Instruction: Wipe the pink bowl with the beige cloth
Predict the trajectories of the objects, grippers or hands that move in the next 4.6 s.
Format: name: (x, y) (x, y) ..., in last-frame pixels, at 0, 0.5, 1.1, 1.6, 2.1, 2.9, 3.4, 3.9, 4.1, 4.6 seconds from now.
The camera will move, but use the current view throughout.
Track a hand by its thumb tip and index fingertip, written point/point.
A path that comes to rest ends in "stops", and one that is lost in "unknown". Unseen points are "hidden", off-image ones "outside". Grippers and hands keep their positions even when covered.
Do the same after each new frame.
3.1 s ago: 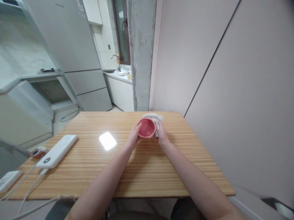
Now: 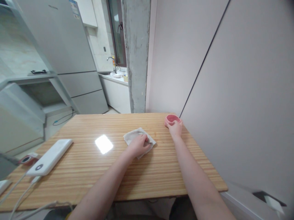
beige cloth: (139, 140) (138, 141) (138, 134) (136, 135) (137, 135) (137, 135) (135, 136) (133, 134) (136, 136) (138, 135)
left hand: (151, 145)/(148, 144) (148, 139)/(146, 141) (114, 122)/(114, 125) (118, 129)/(118, 131) (120, 133)/(119, 133) (117, 130)/(117, 133) unknown
right hand: (167, 123)/(170, 123) (148, 138)/(150, 138) (156, 126)/(157, 123) (151, 129)/(153, 121) (155, 132)/(152, 128) (152, 129)/(152, 125) (151, 134)/(151, 128) (143, 141)/(144, 132) (141, 137)/(142, 128) (149, 126)/(146, 123)

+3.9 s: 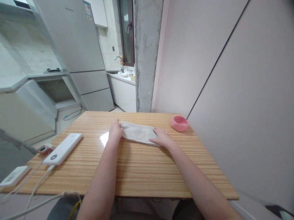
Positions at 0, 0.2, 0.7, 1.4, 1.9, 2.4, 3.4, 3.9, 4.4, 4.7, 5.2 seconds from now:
pink bowl: (180, 123) (180, 123) (180, 123) (180, 123) (180, 123) (180, 123) (152, 122) (107, 117) (99, 123) stops
beige cloth: (140, 133) (143, 135) (145, 134) (181, 149) (185, 150) (185, 150) (185, 150) (185, 150) (186, 150) (156, 151) (131, 149)
right hand: (149, 141)/(150, 132) (147, 136)/(148, 128) (155, 126)/(153, 122) (178, 150)/(183, 150) (168, 125)/(168, 123) (144, 132)/(142, 133) (154, 131)/(152, 129) (161, 136)/(161, 134) (165, 143)/(163, 143) (146, 144)/(146, 141) (141, 133)/(142, 134)

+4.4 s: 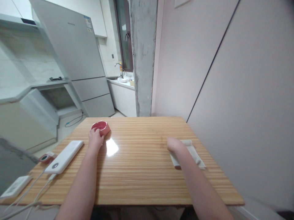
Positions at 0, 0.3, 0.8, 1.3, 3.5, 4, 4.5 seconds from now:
pink bowl: (100, 128) (101, 129) (101, 129) (101, 129) (112, 122) (148, 134) (148, 135)
beige cloth: (187, 154) (157, 156) (131, 154) (107, 157) (86, 157) stops
left hand: (103, 134)/(101, 131) (112, 130)/(103, 122) (102, 148)/(103, 139) (119, 157)/(121, 146) (119, 126)/(118, 126) (149, 142)/(150, 142) (99, 141)/(104, 138)
right hand: (166, 147)/(165, 147) (147, 148)/(147, 146) (142, 138)/(142, 138) (146, 137)/(145, 137) (155, 128)/(151, 128) (152, 132)/(152, 126) (151, 130)/(152, 126)

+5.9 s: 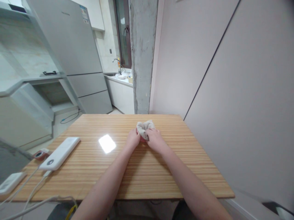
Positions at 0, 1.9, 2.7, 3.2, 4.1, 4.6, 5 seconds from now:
pink bowl: (143, 134) (142, 128) (141, 130) (140, 128) (141, 127) (142, 126) (145, 128)
left hand: (141, 130)/(142, 131) (143, 126)/(138, 123) (139, 124)/(138, 123) (137, 124)/(136, 124) unknown
right hand: (148, 137)/(145, 134) (142, 136)/(142, 132) (142, 138)/(141, 138) (140, 138)/(140, 137) (144, 136)/(141, 138) (140, 137)/(137, 134) (143, 139)/(140, 139)

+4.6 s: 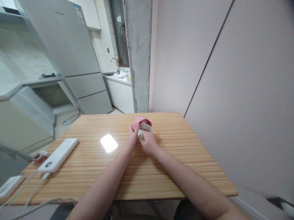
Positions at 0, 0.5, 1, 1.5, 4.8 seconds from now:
pink bowl: (141, 125) (144, 127) (147, 129) (143, 127) (142, 127)
right hand: (139, 136)/(136, 134) (142, 138)/(139, 138) (140, 138)/(138, 130) (142, 135)/(137, 131) (145, 131)/(144, 131)

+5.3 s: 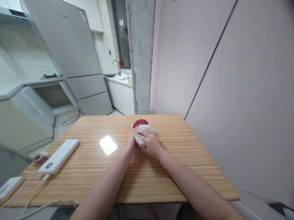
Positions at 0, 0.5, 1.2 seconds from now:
beige cloth: (145, 133) (153, 126) (152, 129)
right hand: (139, 141)/(135, 136) (153, 124)/(149, 119) (154, 125)/(148, 126)

